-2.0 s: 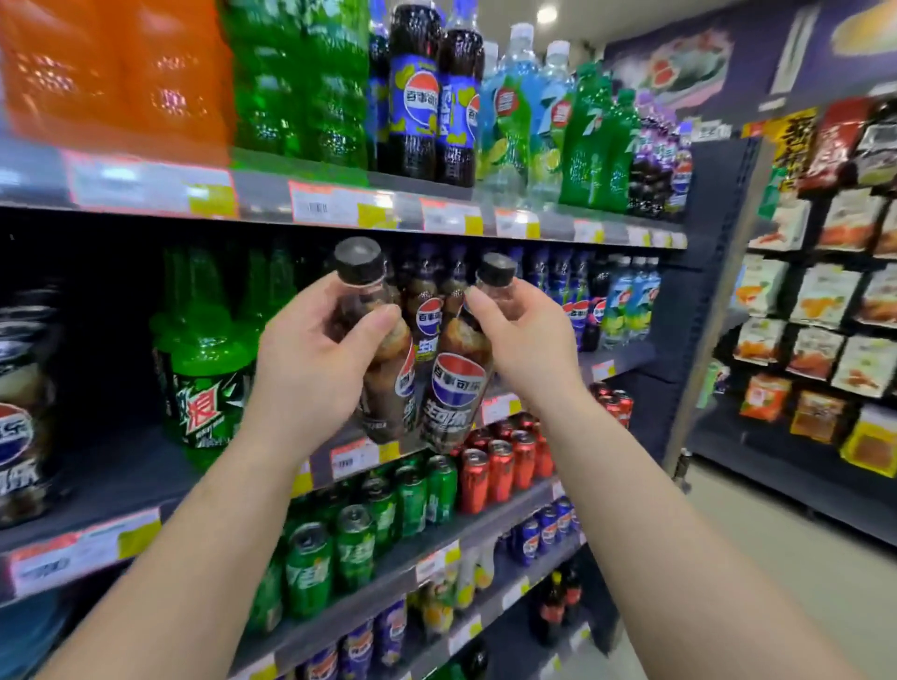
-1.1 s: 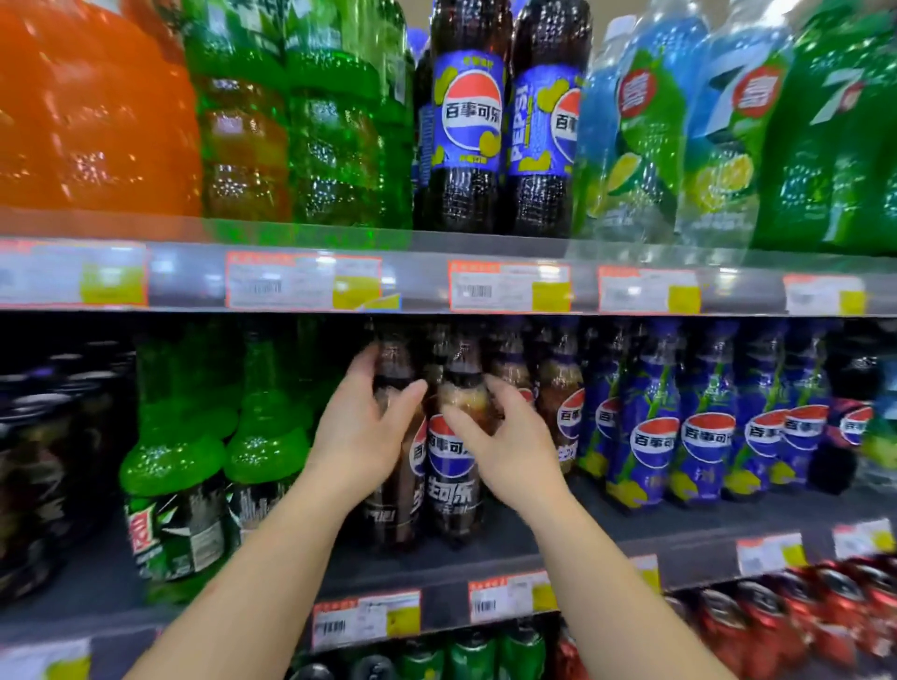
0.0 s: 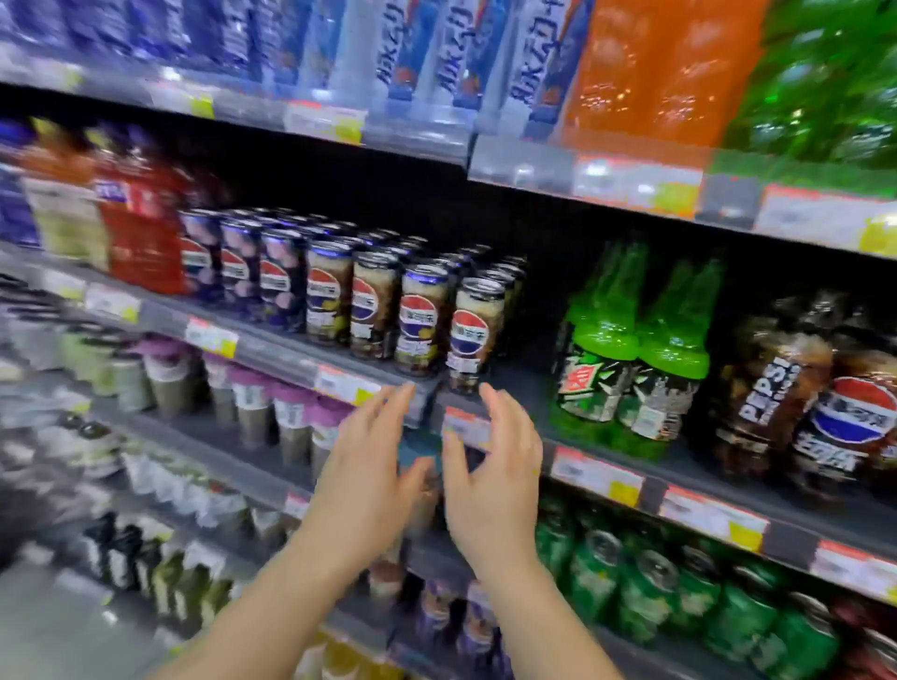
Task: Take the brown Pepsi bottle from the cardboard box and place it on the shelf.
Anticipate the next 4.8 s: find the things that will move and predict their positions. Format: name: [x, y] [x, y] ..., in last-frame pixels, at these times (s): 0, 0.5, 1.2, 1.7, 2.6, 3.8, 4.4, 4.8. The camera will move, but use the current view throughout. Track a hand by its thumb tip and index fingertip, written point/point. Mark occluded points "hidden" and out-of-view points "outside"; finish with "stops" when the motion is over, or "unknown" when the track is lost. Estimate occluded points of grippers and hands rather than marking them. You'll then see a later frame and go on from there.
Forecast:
left hand: [432, 453]/[408, 377] outside outside outside outside outside outside outside
right hand: [452, 429]/[482, 384] outside outside outside outside outside outside outside

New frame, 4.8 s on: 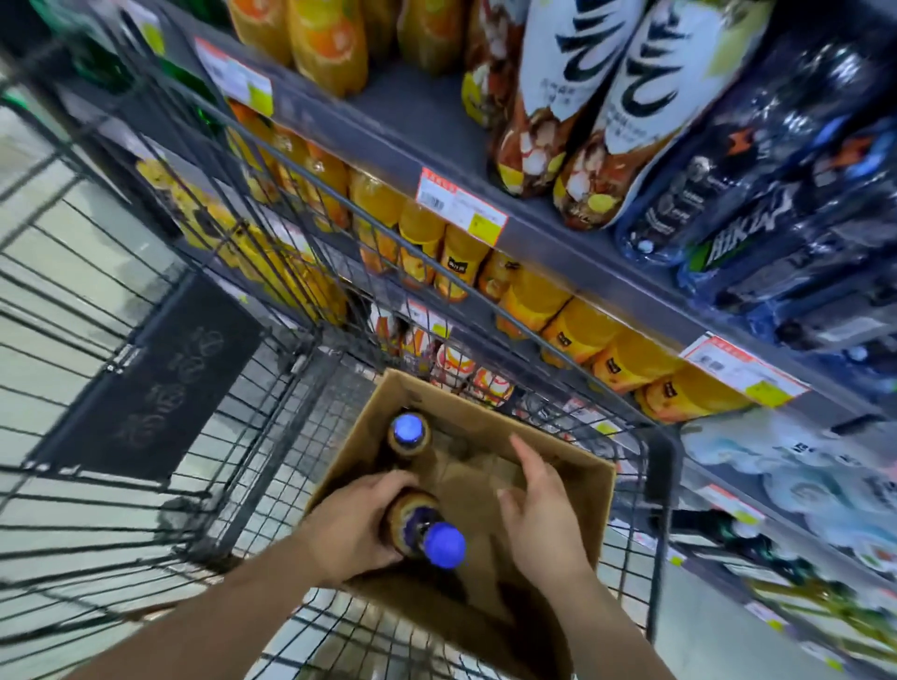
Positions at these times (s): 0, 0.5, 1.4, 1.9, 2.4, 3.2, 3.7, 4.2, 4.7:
brown Pepsi bottle with blue cap: [416, 524] [379, 507] outside hidden hidden hidden hidden hidden hidden
brown Pepsi bottle with blue cap: [408, 436] [406, 444] outside hidden hidden hidden hidden hidden hidden
left hand: [413, 550]/[423, 481] [381, 549]/[389, 468] outside/[804, 559] unknown
right hand: [500, 489]/[509, 431] [384, 467]/[403, 406] outside unknown

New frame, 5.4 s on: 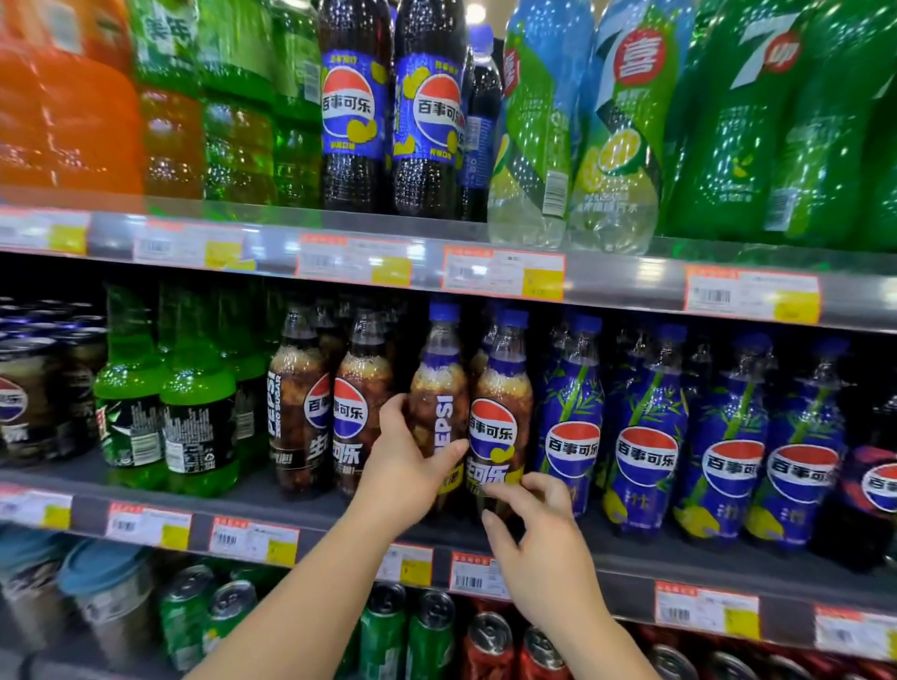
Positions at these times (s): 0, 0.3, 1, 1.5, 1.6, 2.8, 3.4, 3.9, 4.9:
brown Pepsi bottle with black cap: [299, 402] [299, 402] [299, 402] [299, 402] [299, 402] [299, 402] [299, 402] [320, 399] [321, 401]
left hand: [464, 440]/[408, 393] [467, 495]/[416, 441] [445, 485]/[398, 432] [455, 479]/[398, 437] [458, 478]/[398, 436] [447, 500]/[401, 449] [301, 437]/[232, 401] [326, 474]/[290, 408] [318, 458]/[268, 394]
right hand: [484, 511]/[481, 478] [481, 519]/[479, 482] [471, 531]/[466, 488] [469, 538]/[462, 487] [469, 537]/[462, 486] [467, 536]/[466, 490] [354, 485]/[372, 438] [307, 507]/[309, 444] [326, 470]/[381, 442]

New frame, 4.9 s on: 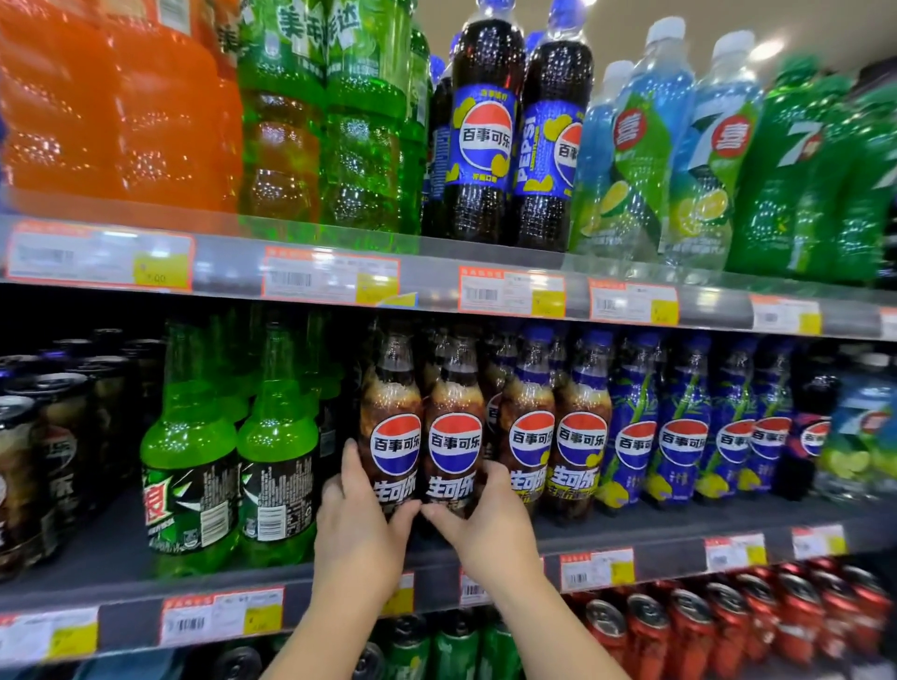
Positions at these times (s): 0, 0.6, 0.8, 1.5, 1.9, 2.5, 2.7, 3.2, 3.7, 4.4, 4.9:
left hand: [415, 492]/[341, 433] [420, 501]/[340, 434] [475, 501]/[414, 430] [654, 484]/[591, 440] [645, 482]/[589, 444] [737, 473]/[691, 437] [734, 482]/[697, 440] [739, 475]/[689, 441] [744, 476]/[708, 456] [732, 481]/[697, 461] [728, 480]/[686, 453]
right hand: [428, 502]/[470, 464] [443, 497]/[478, 455] [498, 487]/[512, 460] [683, 480]/[698, 445] [672, 482]/[687, 449] [719, 471]/[718, 440] [725, 475]/[726, 442] [744, 463]/[764, 439] [758, 469]/[782, 440] [783, 460]/[807, 445] [791, 468]/[806, 448]

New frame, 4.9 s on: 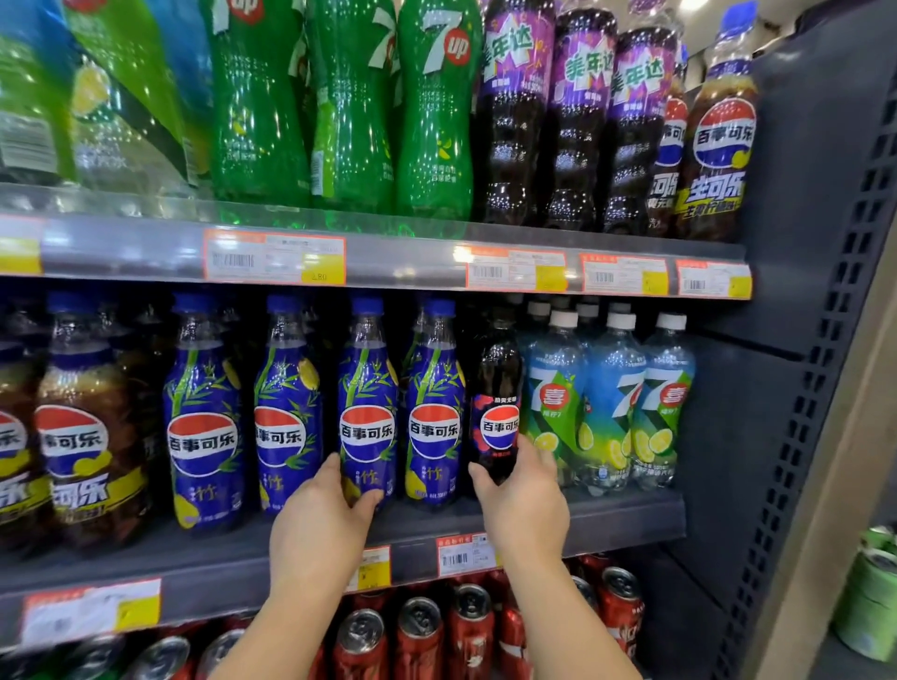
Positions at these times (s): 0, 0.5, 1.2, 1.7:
blue bamboo-label Pepsi bottle: [287, 411] [287, 411] [289, 410] [259, 418]
left hand: [377, 481]/[341, 447] [370, 478]/[327, 443] [208, 502]/[178, 480] [104, 523]/[86, 483]
right hand: [472, 461]/[511, 434] [470, 459]/[513, 432] [245, 603]/[257, 530] [133, 628]/[165, 564]

